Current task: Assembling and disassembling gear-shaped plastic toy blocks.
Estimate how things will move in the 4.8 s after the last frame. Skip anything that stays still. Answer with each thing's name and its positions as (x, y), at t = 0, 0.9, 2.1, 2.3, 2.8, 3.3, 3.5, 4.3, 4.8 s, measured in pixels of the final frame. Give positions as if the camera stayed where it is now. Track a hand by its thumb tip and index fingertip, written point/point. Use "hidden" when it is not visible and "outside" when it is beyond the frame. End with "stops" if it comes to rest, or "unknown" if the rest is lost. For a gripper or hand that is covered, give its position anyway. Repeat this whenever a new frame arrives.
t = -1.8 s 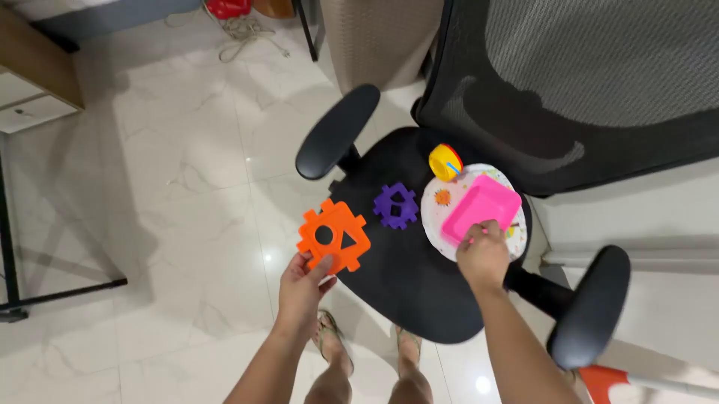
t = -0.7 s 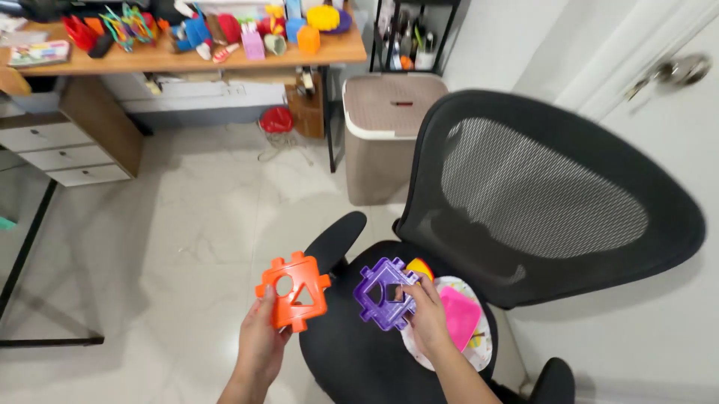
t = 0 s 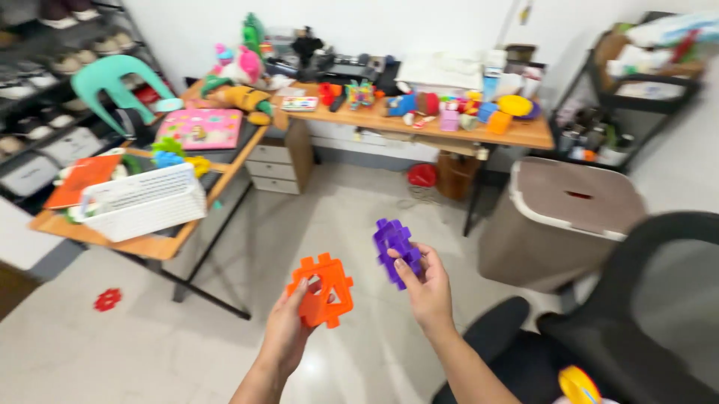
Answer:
orange gear-shaped block: (321, 291) (212, 127) (149, 114) (149, 103) stops
purple gear-shaped block: (397, 252) (235, 135) (187, 127) (182, 114) (169, 123) (164, 111) (176, 100) (179, 100) (160, 104)
joined blue, green and yellow gear blocks: (178, 157) (178, 157) (199, 226) (191, 228) (197, 203) (185, 206) (179, 190) (168, 171) (158, 175)
left hand: (302, 281)/(313, 274) (213, 158)/(226, 153) (177, 200)/(126, 175) (172, 196)/(119, 172) (167, 157)/(97, 137) (106, 154)/(140, 136) (100, 152)/(136, 129) (117, 145)/(125, 129) (87, 143)/(113, 131)
right hand: (398, 265)/(403, 249) (259, 169)/(240, 143) (202, 154)/(189, 132) (195, 136)/(185, 115) (177, 141)/(173, 139) (162, 126)/(166, 116) (186, 94)/(181, 90) (181, 83)/(173, 80) (156, 87)/(151, 85)

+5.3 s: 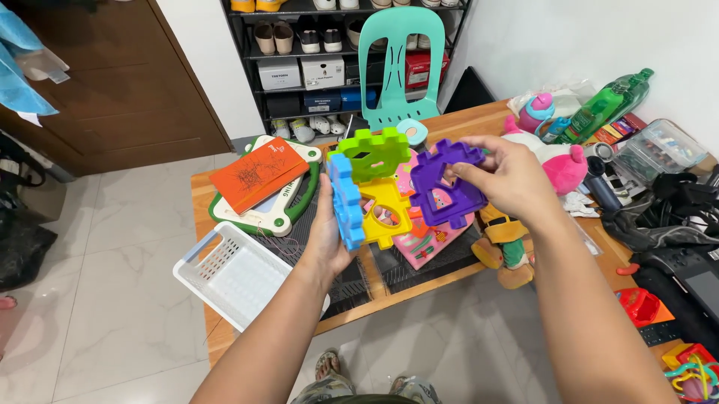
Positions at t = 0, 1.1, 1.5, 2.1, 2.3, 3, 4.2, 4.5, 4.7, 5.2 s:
purple gear-shaped block: (448, 183) (425, 170) (464, 173) (450, 183) (450, 181) (433, 192) (450, 171) (399, 196) (384, 194) (381, 200)
joined blue, green and yellow gear blocks: (370, 191) (363, 183) (361, 185) (367, 187) (368, 187) (379, 192) (402, 203) (374, 238) (376, 237) (384, 245)
left hand: (319, 176)/(362, 191) (313, 172)/(363, 181) (311, 170)/(365, 176) (321, 171)/(372, 176) (322, 169)/(372, 175) (332, 174)/(371, 188) (349, 202)/(381, 206) (352, 213)/(381, 226) (341, 205)/(381, 218) (331, 209)/(385, 218)
right hand: (457, 169)/(457, 146) (426, 194)/(422, 171) (474, 166)/(471, 171) (460, 164)/(457, 177) (458, 163)/(456, 176) (440, 173)/(440, 185) (434, 199)/(424, 195) (400, 221)/(396, 217) (416, 216)/(406, 199) (421, 205)/(391, 195)

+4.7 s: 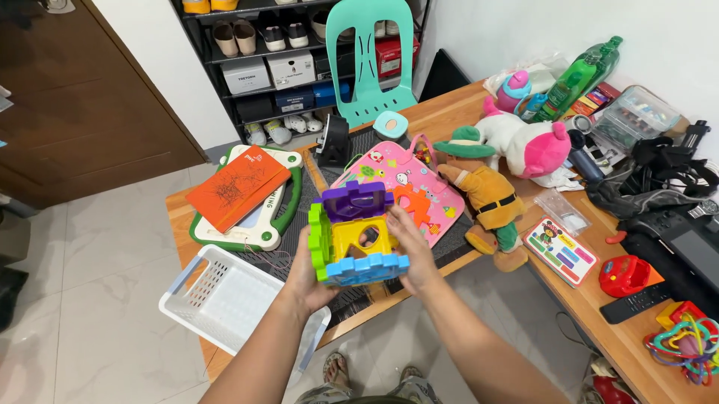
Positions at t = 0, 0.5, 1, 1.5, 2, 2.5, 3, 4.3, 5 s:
orange gear-shaped block: (412, 205) (412, 205) (401, 221) (409, 211) (420, 201) (408, 204) (407, 201) (370, 198) (402, 198)
purple gear-shaped block: (357, 201) (354, 208) (338, 200) (305, 201) (313, 192) (319, 177) (319, 173) (310, 159) (316, 168)
joined blue, green and yellow gear blocks: (354, 247) (362, 254) (348, 248) (315, 248) (318, 246) (326, 233) (324, 231) (320, 216) (320, 225)
left hand: (314, 219)/(358, 225) (302, 225)/(361, 226) (297, 220)/(348, 217) (272, 226)/(311, 219) (265, 221)/(312, 217) (261, 205)/(314, 196) (262, 201)/(311, 194) (256, 192)/(312, 184) (260, 190)/(306, 188)
right hand: (392, 220)/(381, 203) (395, 209)/(365, 200) (410, 267)/(394, 234) (418, 218)/(411, 208) (462, 202)/(437, 193) (457, 198)/(429, 180) (433, 203)/(427, 181) (400, 233)/(383, 189) (417, 182)/(413, 206)

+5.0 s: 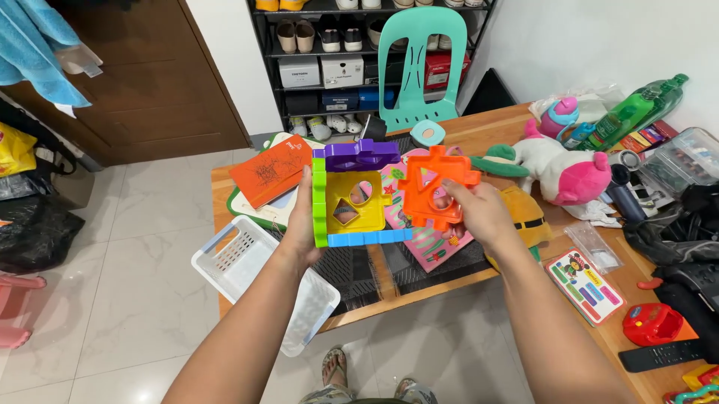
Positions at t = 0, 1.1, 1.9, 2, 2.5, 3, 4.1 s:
orange gear-shaped block: (437, 187) (424, 190) (432, 210) (432, 209) (432, 202) (472, 186) (453, 198)
purple gear-shaped block: (357, 155) (364, 164) (383, 159) stops
joined blue, green and yellow gear blocks: (353, 208) (362, 212) (369, 210) stops
left hand: (304, 167)/(344, 173) (316, 180)/(361, 190) (329, 166)/(365, 177) (328, 165)/(362, 172) (332, 171)/(372, 184) (323, 168)/(358, 178) (325, 171)/(360, 183)
right hand: (449, 181)/(441, 204) (422, 231)/(409, 208) (447, 191)/(419, 207) (445, 194)/(420, 206) (440, 243)/(426, 206) (514, 187)/(489, 179) (489, 184)/(470, 181)

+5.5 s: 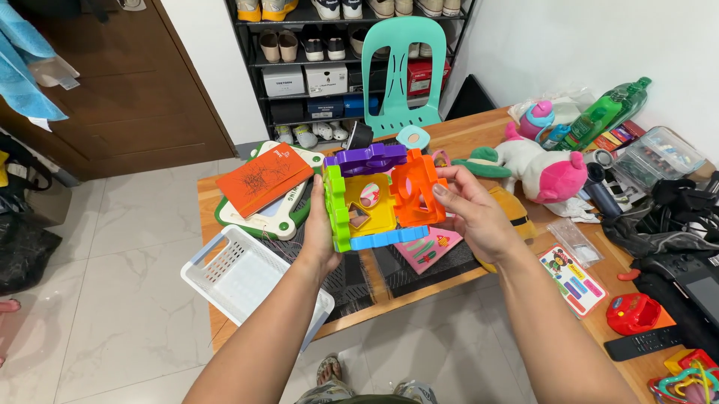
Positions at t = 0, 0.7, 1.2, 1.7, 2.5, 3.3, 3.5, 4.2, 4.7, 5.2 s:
orange gear-shaped block: (418, 189) (423, 173) (444, 187) (421, 212) (378, 236) (378, 236) (378, 236) (378, 236) (378, 236) hidden
purple gear-shaped block: (366, 158) (378, 170) (405, 181) (384, 199) (349, 230) (349, 230) (349, 230) (349, 230) (349, 230) hidden
joined blue, green and yellow gear blocks: (364, 210) (387, 213) (414, 216) (395, 228) (359, 259) (359, 259) (359, 259) (359, 259) (359, 259) hidden
pink cartoon-print bag: (428, 242) (428, 242) (428, 242) (428, 242) (437, 177) (407, 212) (463, 165) (463, 165) (463, 165) hidden
left hand: (315, 179)/(349, 186) (339, 197)/(378, 203) (396, 259)/(354, 195) (365, 278)/(347, 205) (358, 269)/(348, 230) (280, 254)/(288, 232) (270, 262)/(277, 243) (474, 360)/(482, 360) outside outside
right hand: (439, 188)/(433, 178) (404, 233)/(418, 197) (436, 245)/(441, 216) (408, 265)/(412, 237) (465, 235)/(469, 220) (439, 266)/(436, 251) (426, 262)/(426, 255) (567, 402)/(560, 392) outside outside

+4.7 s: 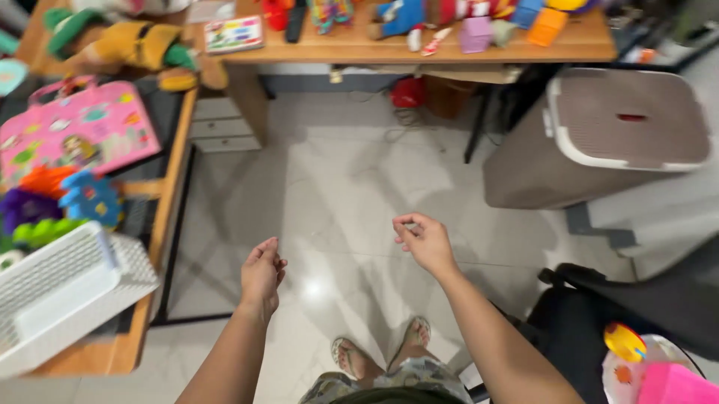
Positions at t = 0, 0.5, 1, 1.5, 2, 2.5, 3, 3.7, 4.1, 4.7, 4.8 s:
pink plastic tray: (672, 385) (672, 385) (672, 385) (717, 403) outside (592, 372) outside hidden hidden hidden hidden
left hand: (274, 241)/(277, 243) (437, 209)/(440, 215) (592, 278)/(597, 278) (650, 364)/(658, 368) (594, 394)/(578, 371) (580, 381)/(571, 350) outside outside outside outside outside
right hand: (396, 226)/(395, 223) (539, 237)/(536, 233) (648, 339)/(663, 338) outside outside outside outside outside outside outside outside

